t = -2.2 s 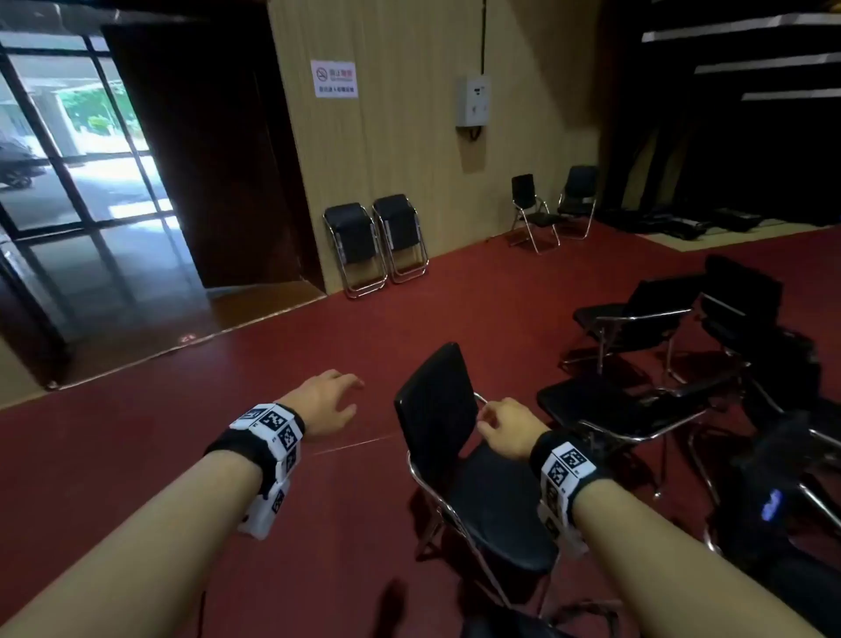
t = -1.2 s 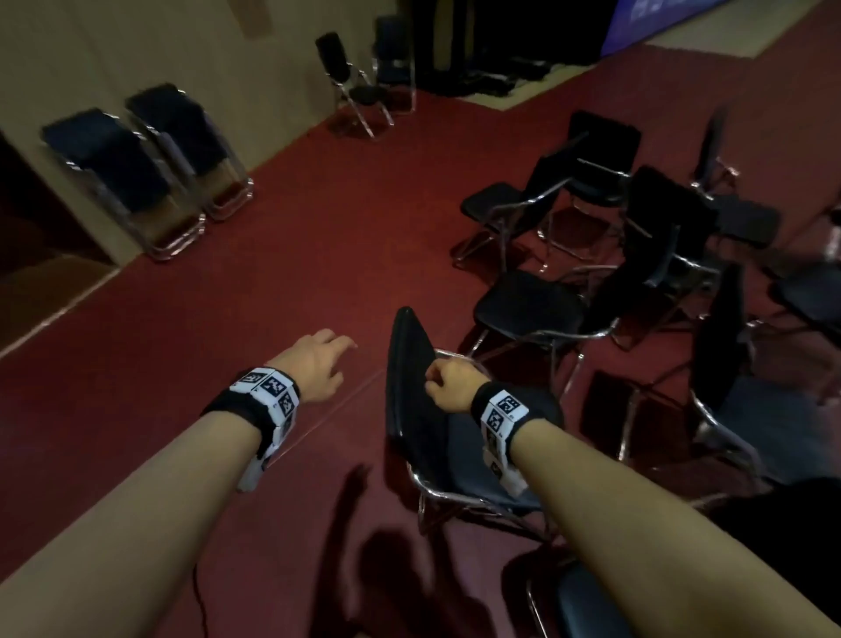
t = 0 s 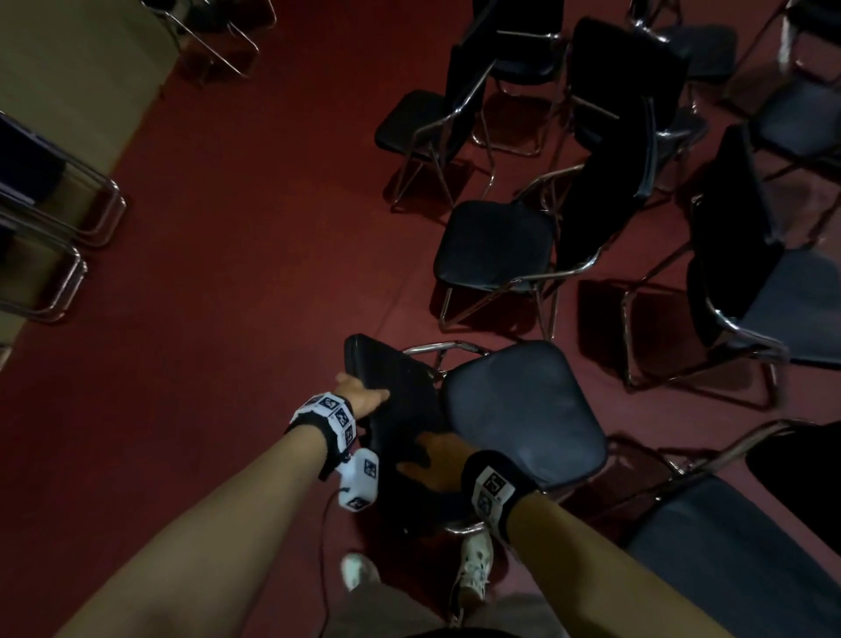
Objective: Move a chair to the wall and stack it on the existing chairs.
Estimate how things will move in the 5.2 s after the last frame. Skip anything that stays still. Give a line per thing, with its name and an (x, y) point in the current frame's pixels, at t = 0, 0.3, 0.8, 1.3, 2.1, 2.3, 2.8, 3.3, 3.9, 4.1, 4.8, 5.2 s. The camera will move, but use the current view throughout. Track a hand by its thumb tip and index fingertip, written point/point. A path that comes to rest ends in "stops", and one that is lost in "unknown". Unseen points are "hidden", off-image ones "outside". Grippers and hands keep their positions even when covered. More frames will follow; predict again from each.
black folding chair with chrome frame: (460, 421) (465, 426) (497, 419) (495, 435) (384, 413) (346, 417) (252, 417) (189, 397) (129, 339) (125, 317) (101, 288) (42, 267)
left hand: (387, 397)/(341, 380) (391, 390)/(373, 387) (384, 374)/(392, 361) (306, 411)/(314, 403) (218, 428)/(224, 434) (169, 417)/(181, 422) (48, 466)/(56, 462) outside outside outside outside outside
right hand: (399, 465)/(419, 440) (382, 474)/(414, 433) (432, 431)/(454, 413) (410, 441)/(430, 421) (228, 414)/(251, 394) (138, 426)/(161, 404) (21, 394)/(34, 375) (5, 285)/(18, 285) outside outside outside outside

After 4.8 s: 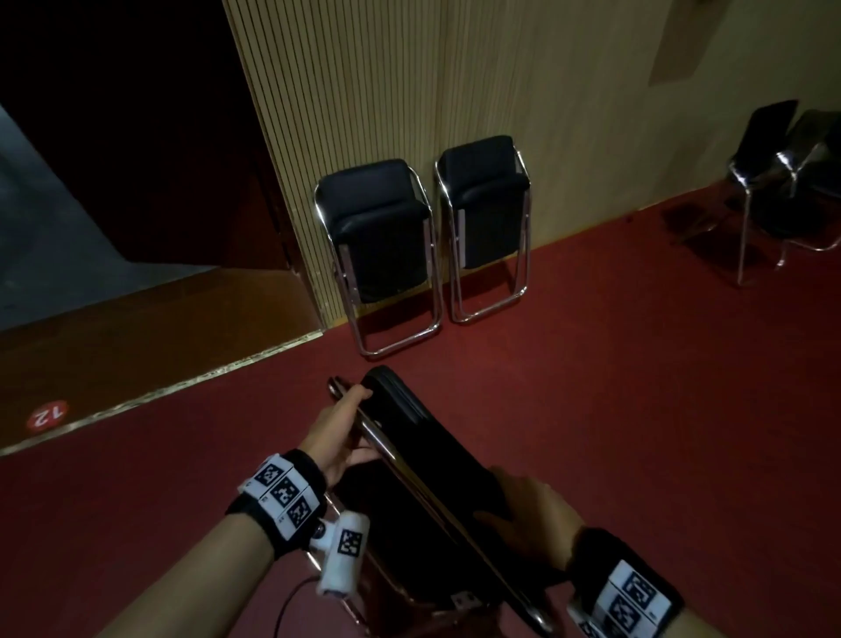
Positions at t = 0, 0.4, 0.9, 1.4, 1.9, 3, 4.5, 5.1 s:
black folding chair with chrome frame: (427, 506) (446, 307) (424, 220) (430, 162) (480, 136) (439, 149) (395, 163) (403, 152)
left hand: (375, 392)/(383, 406) (390, 257)/(389, 275) (379, 210)/(385, 222) (407, 177)/(410, 181) (462, 176)/(463, 177) (444, 217)/(438, 235) (395, 186)/(388, 187) (404, 182)/(406, 188)
right hand: (476, 514)/(478, 479) (468, 347)/(463, 327) (458, 241)/(449, 232) (461, 212)/(462, 213) (488, 216)/(494, 217) (411, 227)/(427, 243) (389, 237)/(398, 250) (395, 240)/(400, 250)

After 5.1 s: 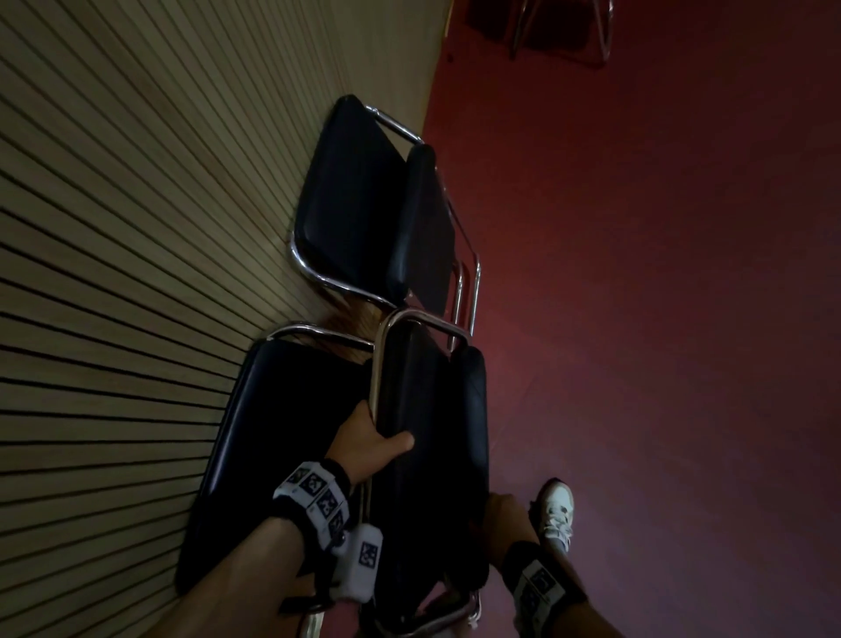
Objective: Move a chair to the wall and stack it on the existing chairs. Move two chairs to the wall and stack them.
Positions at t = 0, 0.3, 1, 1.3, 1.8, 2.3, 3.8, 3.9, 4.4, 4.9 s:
black folding chair with chrome frame: (427, 467) (443, 472) (376, 474) (379, 470) (402, 482) (381, 485) hidden hidden hidden hidden
left hand: (413, 443)/(389, 413) (420, 445)/(402, 410) (367, 451)/(344, 413) (361, 447)/(347, 408) (374, 472)/(368, 423) (371, 451)/(345, 424) outside outside outside outside
right hand: (475, 518)/(489, 511) (485, 521)/(500, 517) (415, 527)/(437, 523) (410, 516)/(440, 510) (441, 534)/(464, 528) (414, 525)/(441, 533) outside outside unknown

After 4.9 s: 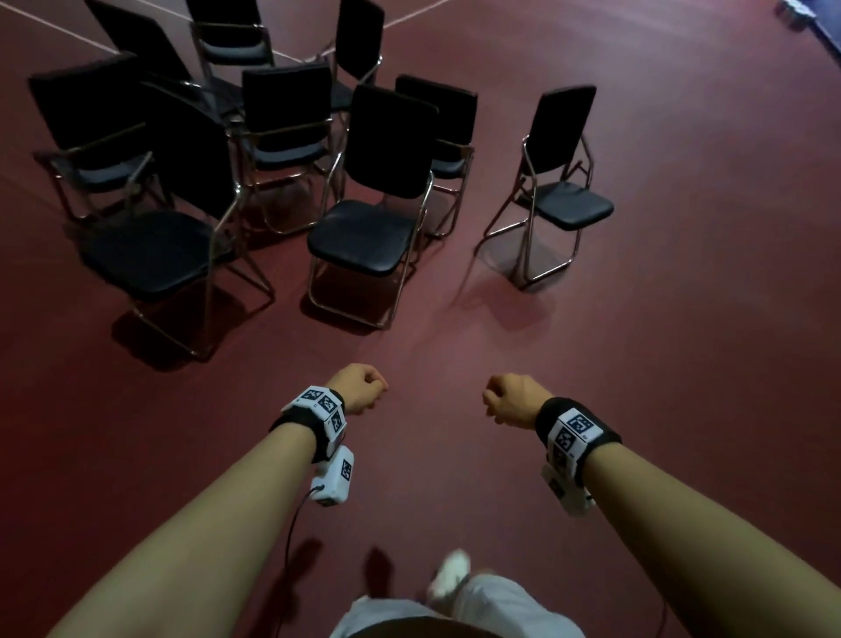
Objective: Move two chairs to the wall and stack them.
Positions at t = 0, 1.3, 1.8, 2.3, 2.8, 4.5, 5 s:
black folding chair with chrome frame: (372, 210) (372, 210) (387, 208) (383, 221) (384, 228) hidden hidden
left hand: (378, 385)/(387, 393) (342, 129)/(349, 130) (335, 113)/(343, 113) (348, 112)/(353, 113) (340, 151)/(347, 148) unknown
right hand: (488, 397)/(491, 408) (422, 132)/(426, 141) (412, 101)/(416, 95) (401, 103)/(403, 96) (394, 108)/(400, 103) unknown

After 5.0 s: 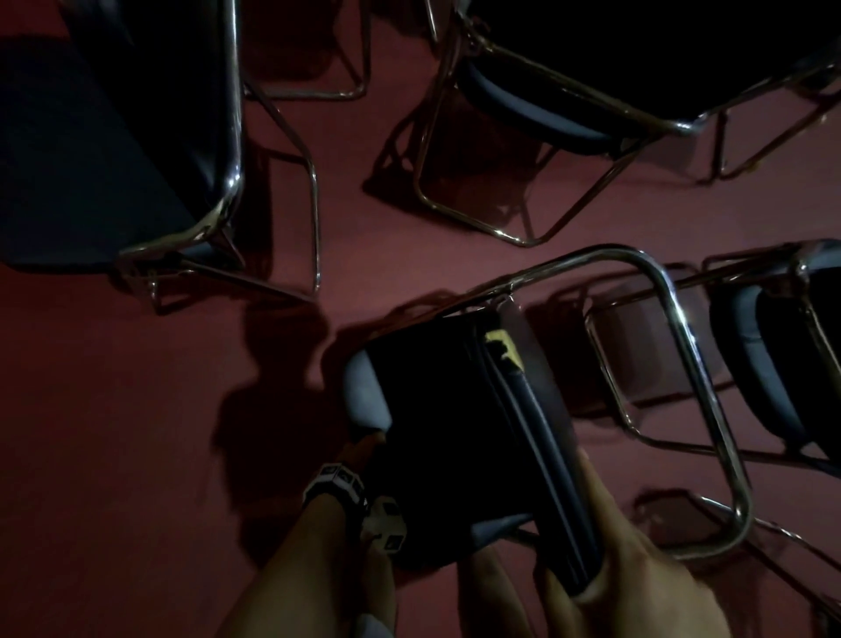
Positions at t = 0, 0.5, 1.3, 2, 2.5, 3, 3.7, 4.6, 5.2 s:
black folding chair with chrome frame: hidden hidden (522, 539) (516, 525) outside outside outside hidden hidden

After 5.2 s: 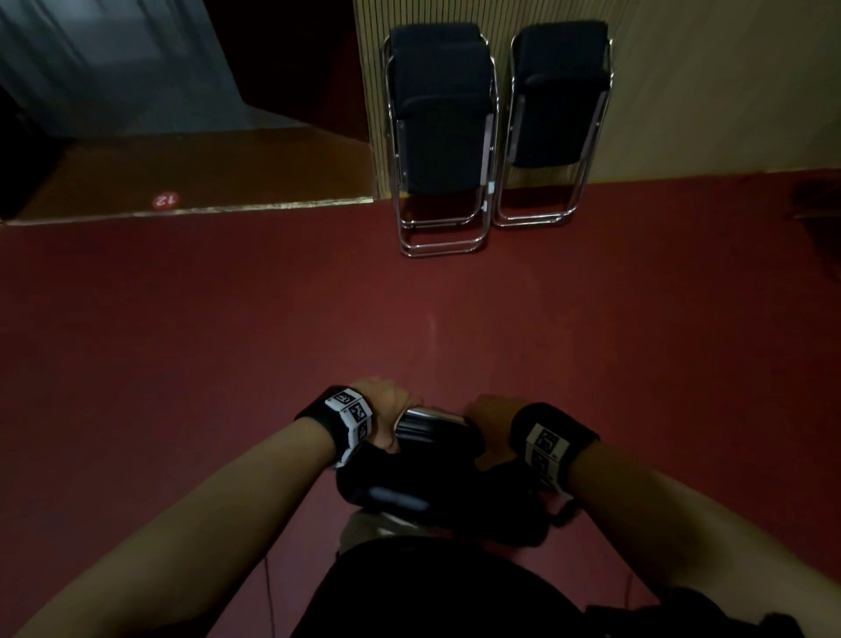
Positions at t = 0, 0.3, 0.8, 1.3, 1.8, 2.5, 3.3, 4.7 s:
black folding chair with chrome frame: (444, 476) (430, 360) (440, 265) (459, 185) (444, 141) (440, 119) (446, 89) (443, 80)
left hand: (396, 447)/(409, 421) (390, 331)/(402, 313) (404, 242)/(415, 232) (431, 169)/(434, 161) (420, 125)/(430, 118) (418, 106)/(422, 104) (420, 80)/(418, 79) (422, 66)/(419, 59)
right hand: (474, 465)/(467, 438) (457, 348)/(461, 339) (460, 264)/(464, 251) (479, 177)/(477, 173) (464, 135)/(460, 131) (458, 114)/(452, 111) (452, 78)/(446, 76) (460, 68)/(456, 58)

